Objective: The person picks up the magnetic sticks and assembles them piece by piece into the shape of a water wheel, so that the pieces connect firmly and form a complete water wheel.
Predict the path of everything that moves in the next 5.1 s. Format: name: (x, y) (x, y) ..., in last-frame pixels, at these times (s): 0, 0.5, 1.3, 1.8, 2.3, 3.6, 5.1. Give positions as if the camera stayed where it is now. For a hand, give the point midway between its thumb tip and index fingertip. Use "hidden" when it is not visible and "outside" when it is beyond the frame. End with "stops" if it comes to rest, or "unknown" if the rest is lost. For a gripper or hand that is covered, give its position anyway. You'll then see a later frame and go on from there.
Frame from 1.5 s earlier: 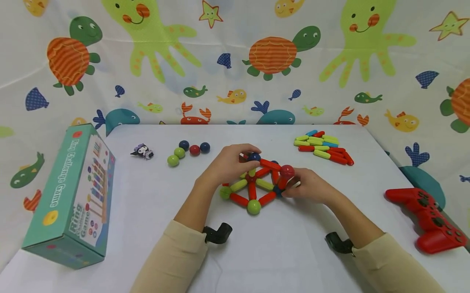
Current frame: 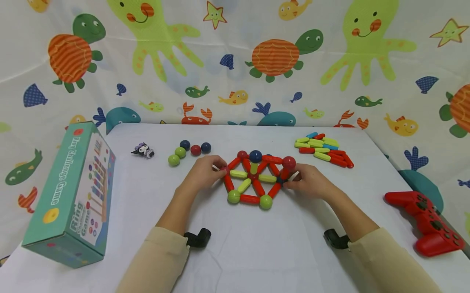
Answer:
magnetic stick-and-ball wheel: (255, 177) (255, 171) (258, 167) stops
yellow-green magnetic stick: (322, 156) (322, 156) (320, 155) (319, 155) (313, 154) (273, 154) (273, 154)
left hand: (222, 171) (225, 176) (238, 164) (255, 147) stops
right hand: (281, 181) (279, 164) (300, 149) (320, 157) (310, 157) (322, 152) (284, 164)

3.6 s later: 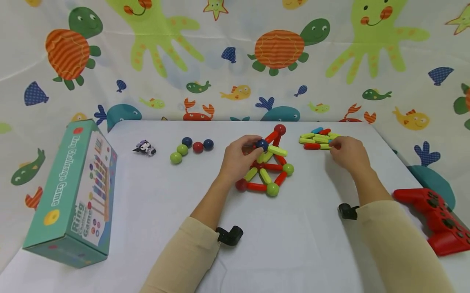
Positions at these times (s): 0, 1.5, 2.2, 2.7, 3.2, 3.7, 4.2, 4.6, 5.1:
green magnetic ball: (176, 158) (176, 158) (176, 158) (176, 157) (193, 131) (295, 142) (301, 151) stops
left hand: (258, 143) (257, 143) (172, 145) (170, 155) (189, 130) (291, 142) (300, 151) (298, 152) (281, 152)
right hand: (327, 148) (288, 161) (289, 163) (288, 163) (289, 163) (288, 162) stops

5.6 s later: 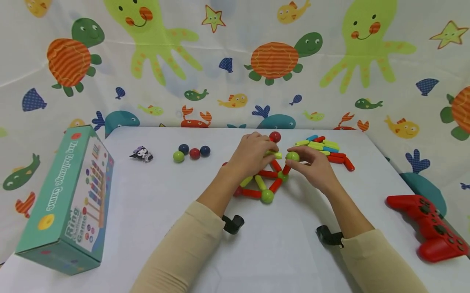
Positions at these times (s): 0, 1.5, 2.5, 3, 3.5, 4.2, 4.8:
yellow-green magnetic stick: (276, 155) (273, 154) (267, 146) stops
red magnetic stick: (287, 168) (285, 168) (269, 152) (270, 150) (270, 150) (270, 150) hidden
green magnetic ball: (292, 158) (289, 157) (271, 137) stops
red magnetic stick: (307, 152) (307, 152) (307, 152) (307, 152) (306, 158) (293, 153) (277, 154)
left hand: (273, 155) (227, 164) (242, 188) (246, 157) (259, 156) stops
right hand: (283, 155) (281, 174) (270, 163) (299, 151) (303, 161) (285, 158) (271, 156)

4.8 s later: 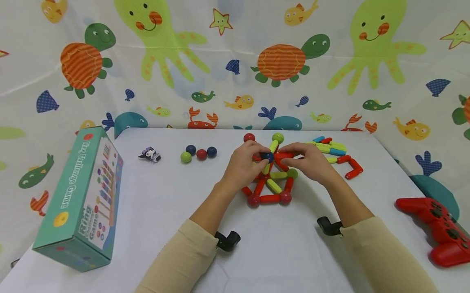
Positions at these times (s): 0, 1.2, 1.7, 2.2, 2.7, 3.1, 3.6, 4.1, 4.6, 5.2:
yellow-green magnetic stick: (330, 160) (324, 163) (302, 158) (294, 165) stops
green magnetic ball: (186, 157) (186, 157) (186, 157) (186, 157) (187, 156) (187, 156) (230, 133) (302, 143) (300, 154) (299, 154)
left hand: (265, 157) (266, 156) (266, 156) (251, 151) (183, 153) (182, 155) (224, 133) (300, 142) (297, 154) (292, 153)
right hand: (277, 157) (322, 164) (298, 158) (290, 164) stops

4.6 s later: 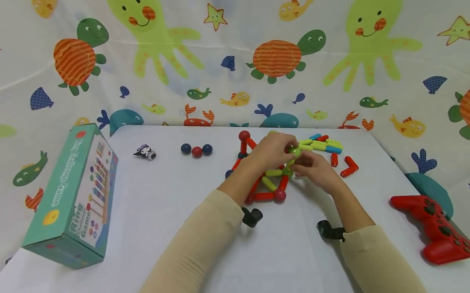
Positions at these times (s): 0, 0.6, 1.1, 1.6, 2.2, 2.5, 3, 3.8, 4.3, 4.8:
yellow-green magnetic stick: (269, 144) (269, 144) (269, 144) (268, 145) (265, 144) (257, 144) (252, 146) stops
red magnetic stick: hidden hidden (272, 148) (272, 147) (258, 146) (252, 146) (241, 149) stops
green magnetic ball: (272, 133) (272, 133) (272, 133) (273, 136) (266, 135) (254, 135) (242, 138) stops
red magnetic stick: hidden (285, 153) (278, 154) (279, 154) (277, 151) (272, 148) (266, 145) stops
yellow-green magnetic stick: (290, 164) (290, 163) (290, 164) (290, 164) (287, 160) (279, 152) hidden hidden hidden hidden
green magnetic ball: (295, 152) (294, 152) (294, 152) (294, 153) (291, 148) (281, 141) (270, 135) stops
red magnetic stick: (334, 160) (334, 160) (334, 160) (334, 160) (334, 160) (334, 160) (334, 160) (332, 158) (296, 151) (280, 153)
left hand: (292, 152) (287, 151) (248, 129) (234, 156) (233, 159) (226, 167) (225, 178) (229, 158) stops
right hand: (286, 163) (286, 163) (287, 170) (277, 194) (279, 191) (282, 181) (285, 167) (329, 161) (292, 151) (275, 154)

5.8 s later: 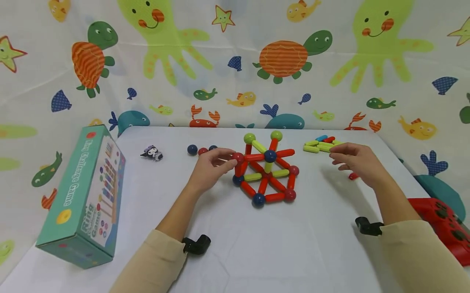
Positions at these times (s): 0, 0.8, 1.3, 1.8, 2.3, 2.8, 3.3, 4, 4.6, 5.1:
red magnetic stick: (353, 176) (331, 164) (297, 161) (296, 162) (296, 163) (297, 162) (298, 163) (298, 164) (296, 167) (295, 167)
dark blue magnetic ball: (192, 150) (192, 150) (192, 150) (192, 150) (188, 148) (267, 131) (302, 147) (301, 152) stops
right hand: (327, 153) (325, 169) (293, 161) (292, 162) (291, 163) (292, 163) (293, 161) (292, 161) (290, 171) (287, 193)

